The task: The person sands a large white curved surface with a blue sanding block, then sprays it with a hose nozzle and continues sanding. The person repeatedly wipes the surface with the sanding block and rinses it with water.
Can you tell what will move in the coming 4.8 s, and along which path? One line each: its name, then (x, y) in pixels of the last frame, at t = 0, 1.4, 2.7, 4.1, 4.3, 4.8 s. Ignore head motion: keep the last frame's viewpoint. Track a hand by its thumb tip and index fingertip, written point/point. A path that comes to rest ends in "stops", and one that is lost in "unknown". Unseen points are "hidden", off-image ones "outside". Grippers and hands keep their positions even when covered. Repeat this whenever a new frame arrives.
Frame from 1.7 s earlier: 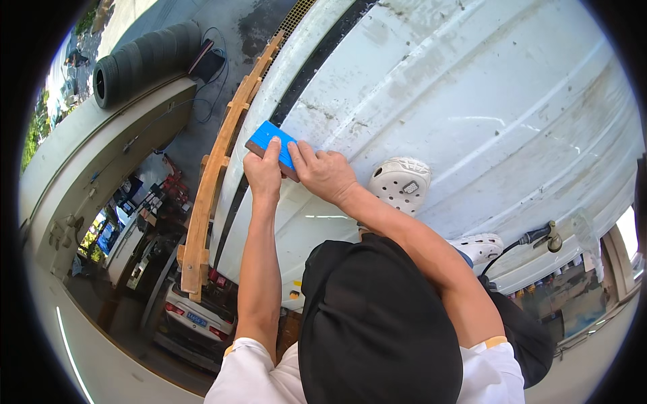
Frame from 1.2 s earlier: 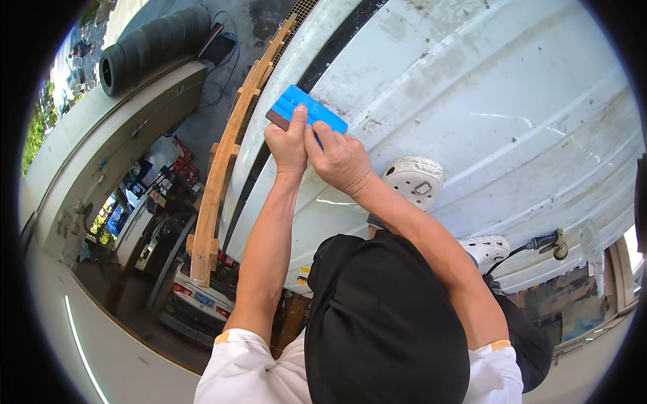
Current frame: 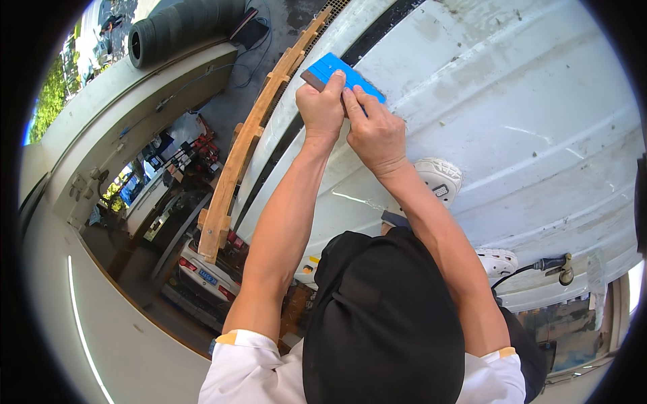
blue scraper block with brown felt edge: (343, 87) (333, 97) (331, 114) (333, 103) (344, 124) (379, 81)
left hand: (338, 73)/(339, 89) (330, 83)/(329, 96) (322, 101)/(327, 111) (322, 99)/(330, 106) (330, 110)/(338, 115) (369, 66)/(375, 81)
right hand: (355, 111)/(348, 89) (343, 116)/(339, 98) (344, 126)/(339, 112) (347, 118)/(341, 106) (357, 131)/(350, 117) (396, 99)/(388, 78)

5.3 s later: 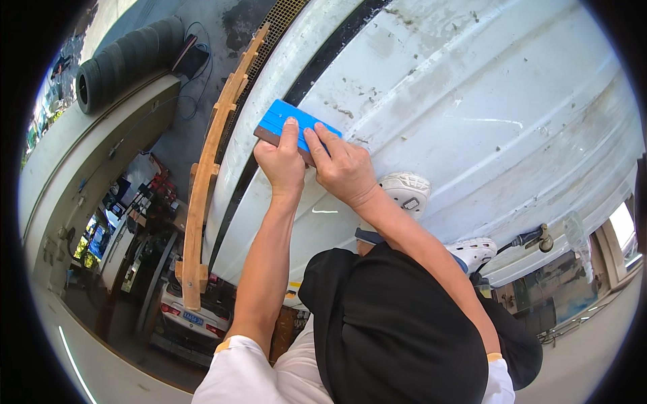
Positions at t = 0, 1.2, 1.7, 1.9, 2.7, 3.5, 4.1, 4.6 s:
blue scraper block with brown felt edge: (297, 134) (349, 69) (312, 100) (334, 56) (340, 47) (350, 60) (343, 50) (347, 46)
left hand: (291, 116)/(298, 130) (347, 51)/(348, 73) (306, 78)/(314, 91) (328, 38)/(332, 52) (337, 38)/(343, 53) (349, 42)/(353, 61) (343, 35)/(349, 54) (345, 31)/(350, 46)
right hand: (319, 149)/(314, 129) (366, 91)/(367, 68) (336, 113)/(332, 90) (358, 76)/(354, 50) (369, 76)/(365, 48) (376, 84)/(372, 53) (374, 79)/(366, 46) (379, 75)/(369, 40)

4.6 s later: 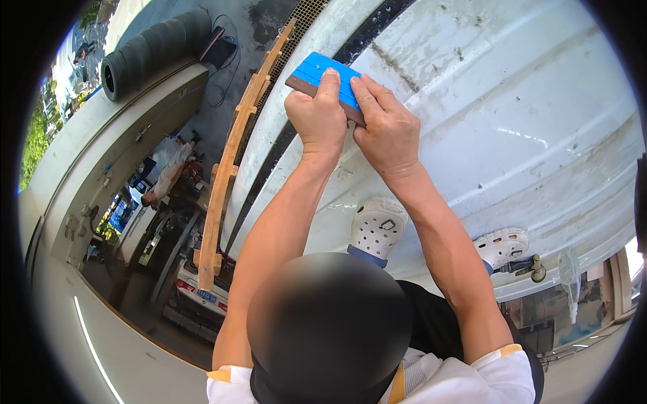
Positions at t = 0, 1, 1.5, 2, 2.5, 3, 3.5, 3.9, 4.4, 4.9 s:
blue scraper block with brown felt edge: (332, 89) (334, 92) (346, 105) (343, 118) (342, 91) (371, 115) (400, 135) (400, 126) (385, 126) (381, 130)
left hand: (330, 74)/(333, 90) (332, 81)/(342, 98) (340, 87)/(346, 102) (335, 95)/(343, 107) (334, 82)/(345, 90) (354, 101)/(371, 112) (391, 131)/(405, 135) (391, 149)/(419, 155) (371, 125)/(379, 144) (368, 125)/(368, 145)
right hand: (365, 112)/(353, 81) (367, 114)/(356, 86) (373, 120)/(364, 92) (372, 124)/(361, 99) (376, 105)/(361, 80) (412, 138)/(439, 101) (414, 133)/(402, 142) (418, 116)/(411, 134) (390, 120)/(392, 136) (390, 106)/(400, 126)

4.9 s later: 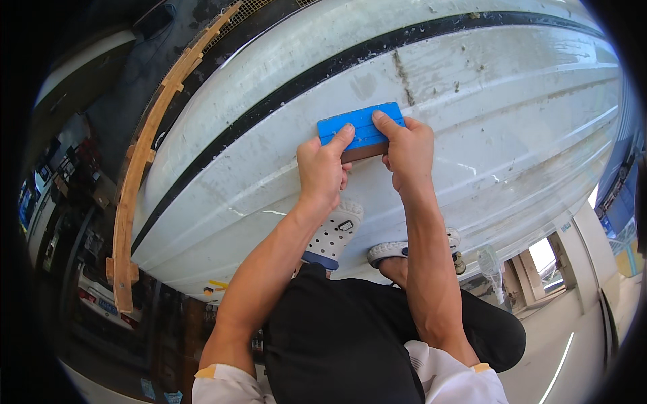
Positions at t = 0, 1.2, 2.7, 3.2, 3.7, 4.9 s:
blue scraper block with brown felt edge: (363, 132) (352, 101) (369, 100) (365, 103) (390, 104) (373, 152)
left hand: (352, 125)/(343, 145) (336, 95)/(333, 117) (355, 96)/(358, 118) (352, 95)/(354, 119) (374, 103)/(376, 142) (377, 157)/(376, 158)
right hand: (377, 112)/(381, 132) (365, 83)/(374, 106) (386, 79)/(396, 96) (383, 79)/(392, 98) (397, 77)/(408, 90) (403, 135)/(417, 132)

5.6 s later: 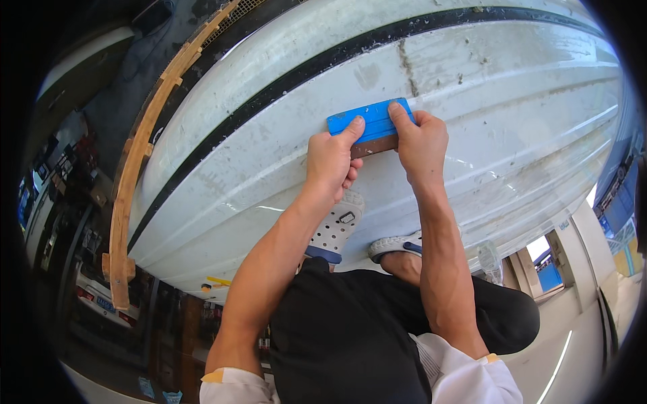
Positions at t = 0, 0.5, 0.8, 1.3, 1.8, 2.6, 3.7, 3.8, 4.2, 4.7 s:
blue scraper block with brown felt edge: (372, 129) (366, 124) (362, 117) (352, 83) (353, 101) (403, 95) (404, 73) (400, 69) (406, 71) (417, 113)
left hand: (361, 119)/(356, 148) (353, 107)/(348, 132) (348, 101)/(346, 127) (341, 85)/(343, 108) (339, 94)/(339, 119) (395, 87)/(390, 114) (400, 73)/(397, 94) (395, 58)/(394, 80) (400, 62)/(399, 85) (411, 100)/(411, 121)
right hand: (395, 105)/(399, 132) (388, 89)/(394, 117) (384, 91)/(391, 115) (377, 66)/(388, 90) (377, 80)/(389, 103) (430, 79)/(436, 104) (431, 62)/(440, 85) (428, 50)/(439, 76) (434, 51)/(444, 73) (440, 88)/(448, 102)

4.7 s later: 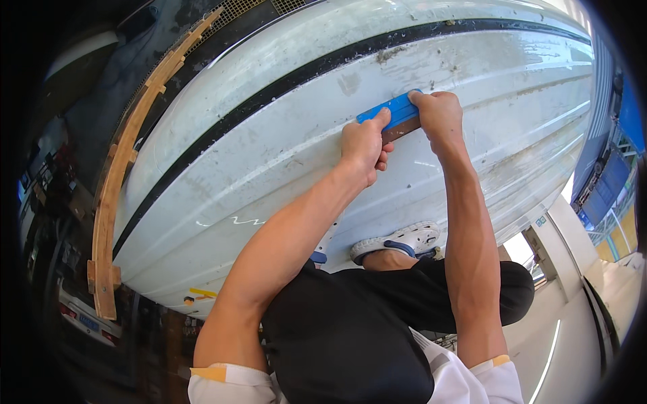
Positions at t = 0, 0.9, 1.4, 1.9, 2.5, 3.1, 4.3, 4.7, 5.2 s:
blue scraper block with brown felt edge: (392, 117) (376, 66) (372, 104) (400, 114) (508, 65) (465, 39) (451, 41) (468, 53) (501, 59)
left hand: (387, 105)/(387, 124) (369, 57)/(370, 79) (367, 92)/(363, 117) (382, 114)/(391, 139) (292, 132)/(274, 108) (271, 144)/(251, 122) (270, 144)/(251, 121) (271, 144)/(252, 122) (272, 137)/(255, 114)
right hand: (413, 94)/(420, 107) (402, 47)/(412, 68) (397, 77)/(400, 103) (390, 106)/(394, 119) (499, 57)/(505, 53) (454, 31)/(466, 33) (442, 35)/(460, 37) (459, 44)/(474, 42) (487, 40)/(493, 49)

